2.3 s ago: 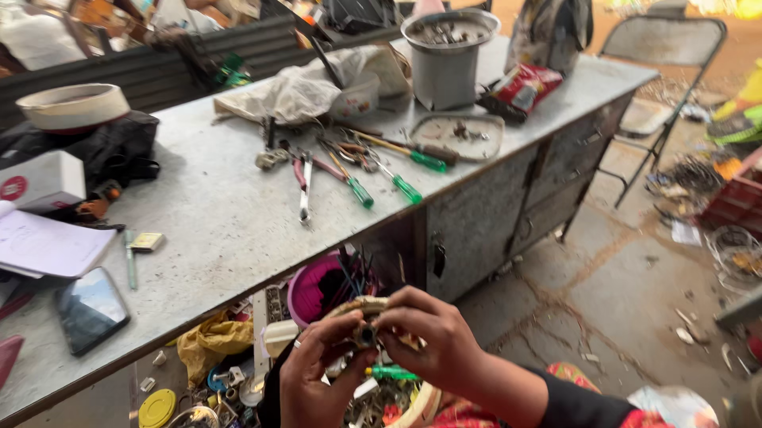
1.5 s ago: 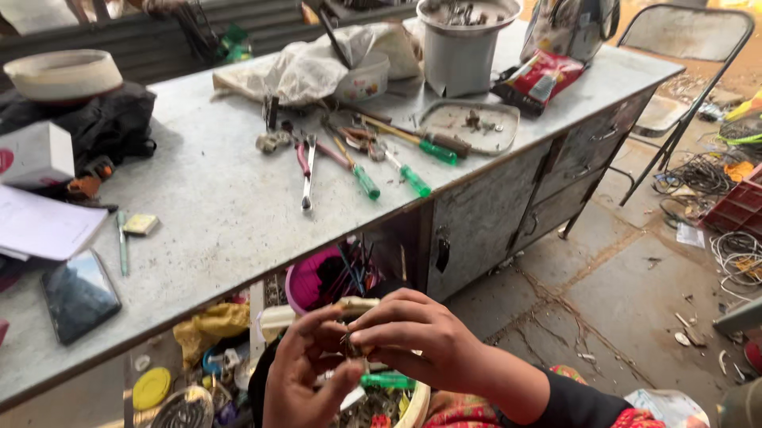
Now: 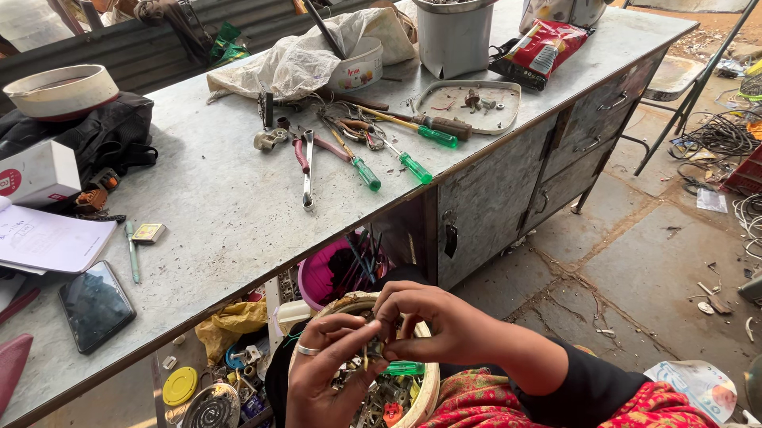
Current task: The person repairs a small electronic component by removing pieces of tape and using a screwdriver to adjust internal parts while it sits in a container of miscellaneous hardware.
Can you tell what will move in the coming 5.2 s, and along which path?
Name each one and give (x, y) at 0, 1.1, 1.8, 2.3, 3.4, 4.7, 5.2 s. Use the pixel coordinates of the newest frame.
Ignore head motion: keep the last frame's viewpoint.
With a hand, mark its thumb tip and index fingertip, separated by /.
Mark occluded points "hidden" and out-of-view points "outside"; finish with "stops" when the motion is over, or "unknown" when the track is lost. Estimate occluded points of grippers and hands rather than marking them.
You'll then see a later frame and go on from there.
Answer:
small tape-wrapped electronic transformer: (374, 344) (373, 339) (372, 339) (371, 340) (371, 336) (361, 338) (359, 335)
left hand: (382, 366)/(376, 327) (383, 362)/(376, 319) (374, 358)/(366, 321) (373, 360)/(367, 323) (369, 355)/(359, 317) stops
right hand: (391, 353)/(384, 333) (388, 339)/(382, 323) (382, 332)/(374, 320) (385, 332)/(376, 321) (396, 350)/(387, 328) (374, 343)/(375, 330) (366, 335)/(374, 325)

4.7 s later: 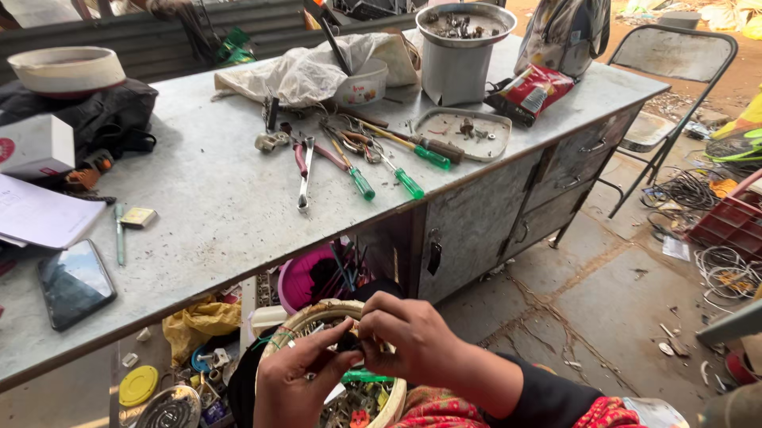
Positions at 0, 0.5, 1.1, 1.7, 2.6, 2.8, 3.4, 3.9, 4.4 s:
small tape-wrapped electronic transformer: (349, 341) (347, 337) (344, 336) (346, 339) (342, 332) (341, 336) (336, 329) (339, 340) (342, 340)
left hand: (352, 360)/(347, 321) (348, 357)/(343, 318) (349, 351)/(345, 315) (358, 355)/(349, 315) (349, 348)/(343, 311) (355, 353)/(339, 320) (341, 339)/(334, 316) (358, 356)/(341, 324) (343, 352)/(337, 325)
right hand: (362, 345)/(365, 332) (354, 338)/(363, 328) (364, 336)/(354, 322) (361, 337)/(355, 326) (365, 333)/(363, 322) (361, 343)/(360, 332) (345, 357)/(348, 325) (355, 344)/(365, 335) (361, 335)/(362, 331)

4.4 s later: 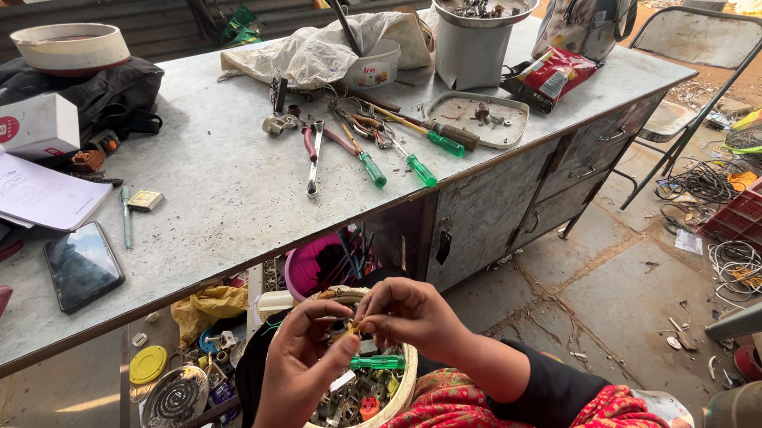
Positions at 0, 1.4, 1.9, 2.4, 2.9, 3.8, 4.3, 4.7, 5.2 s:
small tape-wrapped electronic transformer: (351, 328) (343, 314) (339, 314) (331, 319) (331, 328) (342, 323) (338, 324) (331, 317) (333, 329)
strip of yellow tape: (355, 326) (354, 300) (357, 306) (338, 318) (340, 326) (357, 325) (362, 321) (353, 314) (356, 310)
left hand: (352, 341)/(345, 313) (347, 330)/(343, 292) (337, 332)/(337, 296) (347, 335)/(337, 299) (332, 342)/(326, 302) (352, 333)/(345, 310) (356, 335)/(347, 321) (332, 327)/(341, 299) (345, 336)/(338, 317)
right hand: (370, 323)/(372, 320) (367, 319)/(362, 302) (350, 328)/(346, 303) (352, 322)/(362, 316) (347, 329)/(352, 322) (357, 322)/(365, 316) (356, 320)/(366, 315) (358, 315)/(368, 310) (370, 302)/(374, 296)

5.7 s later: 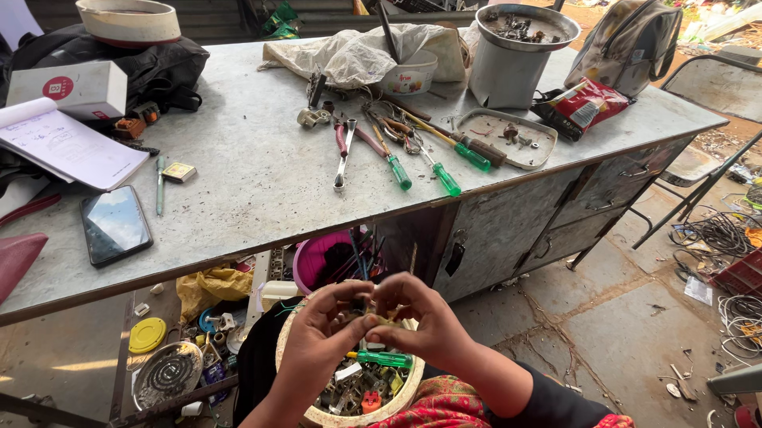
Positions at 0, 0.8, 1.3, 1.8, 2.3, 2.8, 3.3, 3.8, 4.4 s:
small tape-wrapped electronic transformer: (363, 307) (366, 309) (360, 297) (347, 292) (373, 293) (377, 310) (382, 314) (375, 303) (382, 301)
strip of yellow tape: (383, 320) (386, 317) (413, 306) (486, 196) hidden hidden hidden hidden hidden
left hand: (369, 318)/(371, 291) (371, 323)/(363, 294) (352, 302)/(355, 288) (339, 300)/(340, 273) (358, 303)/(365, 277) (380, 325)/(378, 297) (379, 327)/(383, 300) (366, 313)/(373, 283) (370, 314)/(380, 282)
right hand: (373, 336)/(380, 302) (389, 317)/(400, 318) (399, 308)/(410, 306) (468, 228)/(491, 196) (403, 292)/(400, 277) (392, 319)/(395, 312) (400, 318)/(400, 314) (395, 318)/(389, 290) (396, 311)/(392, 288)

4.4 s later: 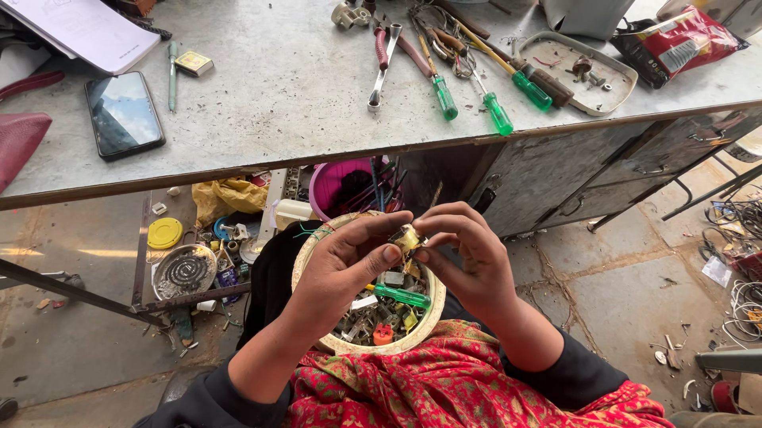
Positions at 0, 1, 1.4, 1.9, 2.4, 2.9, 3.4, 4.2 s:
small tape-wrapped electronic transformer: (407, 239) (405, 256) (401, 257) (404, 254) (402, 258) (406, 253) (397, 256) (413, 243)
left hand: (393, 251)/(407, 218) (401, 271)/(406, 240) (380, 251)/(406, 245) (399, 277)/(405, 243) (400, 279)/(405, 244) (406, 274)/(412, 242) (401, 267)/(398, 226) (404, 260)/(408, 229)
right hand: (420, 251)/(421, 226) (423, 253)/(426, 245) (428, 270)/(430, 263) (419, 265)/(420, 251) (419, 264)/(419, 249) (421, 266)/(426, 251) (415, 266)/(408, 247) (420, 262)/(424, 231)

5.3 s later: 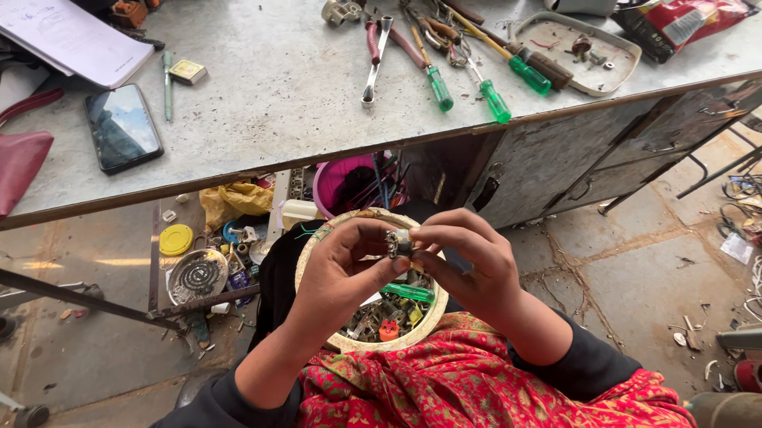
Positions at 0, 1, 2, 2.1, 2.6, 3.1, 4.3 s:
small tape-wrapped electronic transformer: (399, 243) (402, 255) (322, 196) (332, 202) (366, 233) (402, 254) (406, 262)
left hand: (400, 264)/(399, 236) (400, 273)/(397, 245) (315, 214)/(311, 183) (328, 223)/(329, 187) (367, 247)/(370, 212) (404, 273)/(403, 242) (408, 283)/(411, 249)
right hand: (417, 255)/(419, 227) (419, 258)/(428, 252) (411, 267)/(418, 262) (425, 251)/(435, 249) (429, 243)/(425, 206) (416, 259)/(414, 236) (424, 272)/(420, 228)

